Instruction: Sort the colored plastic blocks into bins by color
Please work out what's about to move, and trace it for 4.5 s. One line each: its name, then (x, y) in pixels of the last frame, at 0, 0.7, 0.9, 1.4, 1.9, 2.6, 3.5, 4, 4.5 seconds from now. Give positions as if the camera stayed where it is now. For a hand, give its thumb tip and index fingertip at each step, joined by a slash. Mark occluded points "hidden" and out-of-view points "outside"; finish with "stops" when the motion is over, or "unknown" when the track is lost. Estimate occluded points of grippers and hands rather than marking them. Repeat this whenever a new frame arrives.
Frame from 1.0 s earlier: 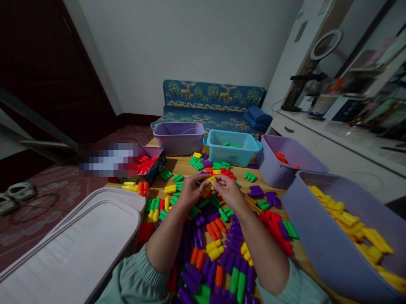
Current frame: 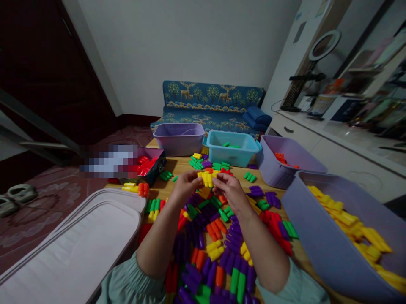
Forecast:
yellow plastic block: (211, 178) (214, 174) (212, 176) (212, 176) (211, 175) (214, 176) (225, 165) (213, 175) (298, 156)
yellow plastic block: (204, 178) (203, 175) (204, 176) (207, 175) (206, 176) (203, 173) (206, 172) (209, 175) (295, 152)
left hand: (205, 177)/(203, 173) (202, 175)/(200, 171) (204, 175)/(203, 169) (207, 176)/(208, 168) (210, 182)/(208, 171) (202, 174)/(201, 172) (204, 174)/(202, 171) (209, 174)/(207, 168) (224, 174)/(221, 168)
right hand: (212, 179)/(213, 178) (218, 174)/(219, 176) (216, 176)/(220, 178) (214, 178)/(213, 173) (209, 179)/(213, 173) (211, 178)/(214, 176) (225, 171)/(225, 168) (208, 184)/(208, 180) (290, 157)/(288, 157)

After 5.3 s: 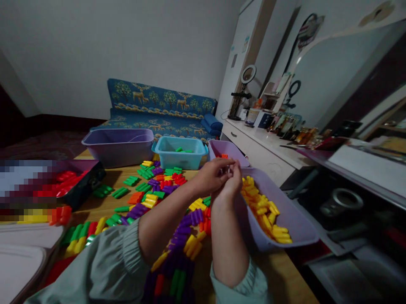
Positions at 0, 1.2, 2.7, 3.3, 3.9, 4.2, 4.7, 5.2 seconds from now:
bunch of yellow blocks: (198, 205) (192, 203) (150, 188) (149, 187) (151, 188) (150, 192) (147, 193) (151, 189)
left hand: (230, 175)/(239, 164) (146, 201)/(147, 197) (149, 197)/(151, 183) (148, 194)/(152, 182) (150, 196)/(152, 184) (154, 198)/(157, 189) (148, 197)/(152, 191) (141, 191)/(145, 181)

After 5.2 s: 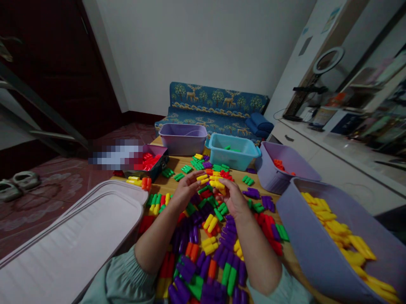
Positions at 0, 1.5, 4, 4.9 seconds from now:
bunch of yellow blocks: (213, 182) (234, 179) hidden hidden
orange plastic block: hidden hidden (231, 195) (220, 194)
left hand: (204, 181)/(205, 173) (209, 231)/(221, 221) (206, 203)/(216, 194) (202, 186)/(202, 178)
right hand: (219, 179)/(215, 180) (234, 173)/(230, 172) (304, 177)/(299, 178) (220, 198)/(220, 190)

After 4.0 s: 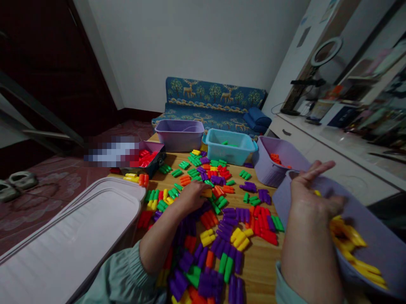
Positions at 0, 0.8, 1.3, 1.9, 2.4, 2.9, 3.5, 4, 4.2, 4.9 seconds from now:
orange plastic block: (228, 189) (217, 188) (226, 188) (213, 177) (208, 178) (209, 177) (209, 176) (211, 176) (217, 174) (279, 154)
left hand: (204, 198)/(213, 189) (199, 181)/(199, 173) (200, 181)/(201, 172) (208, 176)/(209, 170) (217, 185)/(216, 170) (216, 183)/(216, 170) (215, 182)/(214, 168) (215, 180)/(212, 168) (220, 176)/(213, 165) (275, 148)/(267, 138)
right hand: (299, 169)/(293, 171) (217, 192)/(217, 185) (223, 192)/(227, 186) (209, 181)/(211, 173) (210, 187)/(209, 174) (210, 186)/(208, 173) (211, 185)/(209, 170) (208, 186)/(209, 170) (213, 181)/(213, 171) (279, 146)/(278, 145)

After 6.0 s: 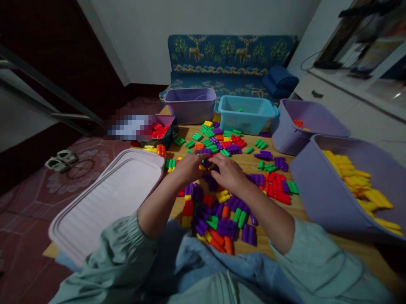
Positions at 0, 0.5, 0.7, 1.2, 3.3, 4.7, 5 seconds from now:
long yellow block: (150, 149) (150, 149) (150, 149) (150, 149) hidden (170, 153) (171, 148)
heap of mixed colored blocks: (219, 187) (218, 188) (218, 185) (219, 174) (225, 159) (230, 165) (228, 163)
left hand: (204, 171)/(210, 157) (177, 215)/(196, 207) (178, 211)/(195, 202) (176, 234)/(187, 233) unknown
right hand: (212, 172)/(207, 165) (222, 260)/(203, 238) (225, 214)/(214, 204) (218, 221)/(213, 219) (161, 156)/(165, 146) (215, 171)/(211, 163) (214, 191)/(207, 183)

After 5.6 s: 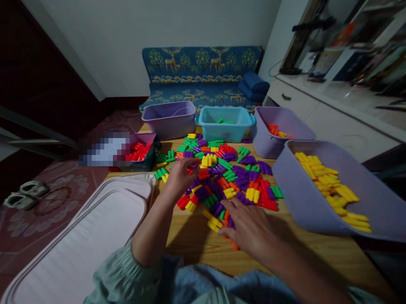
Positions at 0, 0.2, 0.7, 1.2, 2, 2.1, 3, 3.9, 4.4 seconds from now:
heap of mixed colored blocks: (218, 178) (217, 177) (213, 176) (211, 175) (206, 173) (206, 174) stops
left hand: (199, 168)/(200, 161) (204, 189)/(204, 181) (223, 229)/(220, 187) (213, 212)/(213, 188) (203, 201)/(204, 183) (203, 201)/(203, 183) (228, 239)/(226, 195) (209, 179)/(204, 168) (207, 177)/(204, 170)
right hand: (221, 228)/(220, 203) (222, 241)/(217, 208) (232, 182)/(229, 171) (249, 187)/(252, 176) (245, 164)/(252, 158) (244, 161)/(246, 156) (235, 222)/(225, 192) (224, 163)/(221, 156) (223, 174)/(227, 172)

